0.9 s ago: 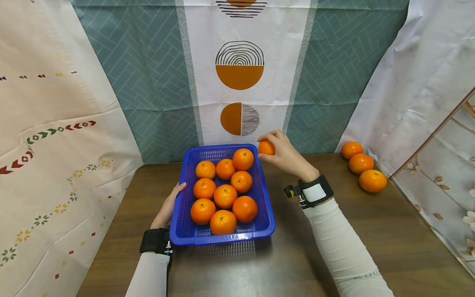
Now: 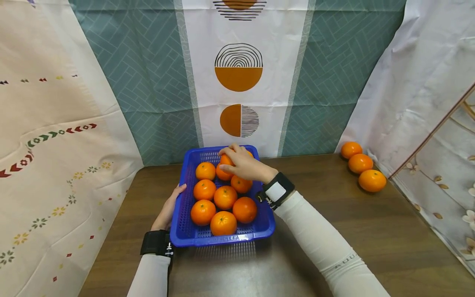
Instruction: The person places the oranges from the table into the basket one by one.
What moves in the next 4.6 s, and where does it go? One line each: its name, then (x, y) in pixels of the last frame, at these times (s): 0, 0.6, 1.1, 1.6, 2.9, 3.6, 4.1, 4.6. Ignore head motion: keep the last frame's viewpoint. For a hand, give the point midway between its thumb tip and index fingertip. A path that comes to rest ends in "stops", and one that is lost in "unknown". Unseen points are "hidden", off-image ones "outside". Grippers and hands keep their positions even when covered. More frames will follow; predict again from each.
orange: (226, 162) (221, 170) (218, 175) (216, 176) (221, 176) stops
right hand: (217, 161) (211, 171) (209, 178) (207, 179) (212, 167) (237, 148) (262, 141) (291, 137)

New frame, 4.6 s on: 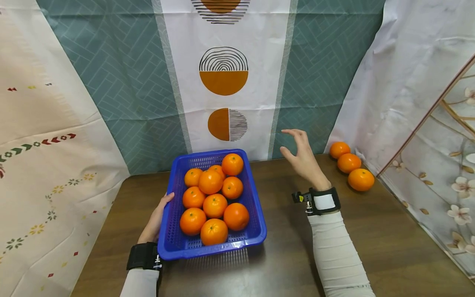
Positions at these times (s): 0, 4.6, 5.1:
yellowish orange: (361, 180) (290, 154) (279, 159)
right hand: (279, 140) (282, 152) (273, 155)

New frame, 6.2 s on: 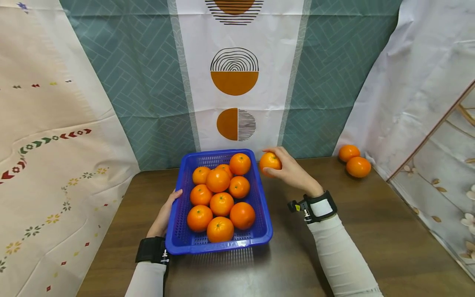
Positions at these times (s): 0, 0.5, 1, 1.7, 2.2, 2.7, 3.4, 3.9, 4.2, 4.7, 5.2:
yellowish orange: (270, 164) (256, 168) (243, 177) (236, 184) (238, 189) (239, 189) (240, 188) (242, 190) stops
right hand: (261, 160) (246, 168) (232, 179) (225, 187) (228, 191) (229, 190) (231, 190) (230, 182) (234, 171) (256, 155) (286, 143)

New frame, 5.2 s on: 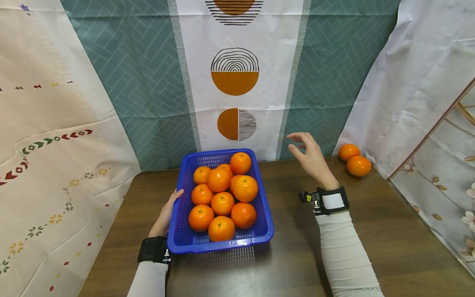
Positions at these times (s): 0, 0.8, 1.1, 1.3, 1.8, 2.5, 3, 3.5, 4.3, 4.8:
right hand: (287, 142) (329, 138) (342, 140) (347, 141) (360, 145) (363, 149) (363, 153) (360, 157) stops

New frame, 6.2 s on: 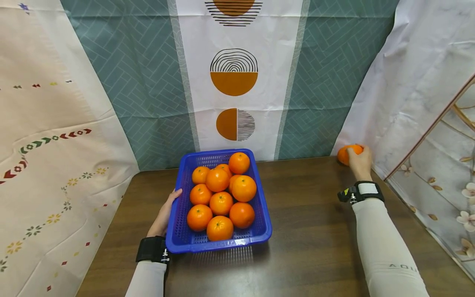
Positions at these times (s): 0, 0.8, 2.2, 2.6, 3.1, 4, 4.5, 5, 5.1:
orange: (355, 153) (333, 140) (272, 142) (258, 141) (232, 149) (195, 169) (191, 173) stops
right hand: (354, 146) (334, 130) (267, 133) (251, 134) (223, 143) (185, 163) (180, 170) stops

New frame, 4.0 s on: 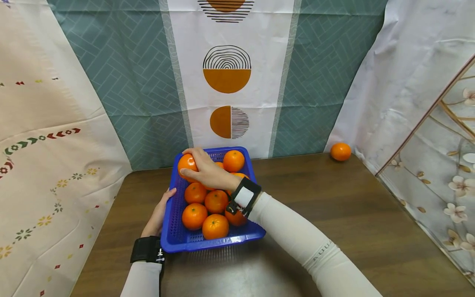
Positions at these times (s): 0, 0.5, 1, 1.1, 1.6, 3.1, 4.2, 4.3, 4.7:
right hand: (179, 162) (174, 169) (176, 171) (176, 171) (175, 169) (180, 137) (243, 114) (248, 115) (268, 121)

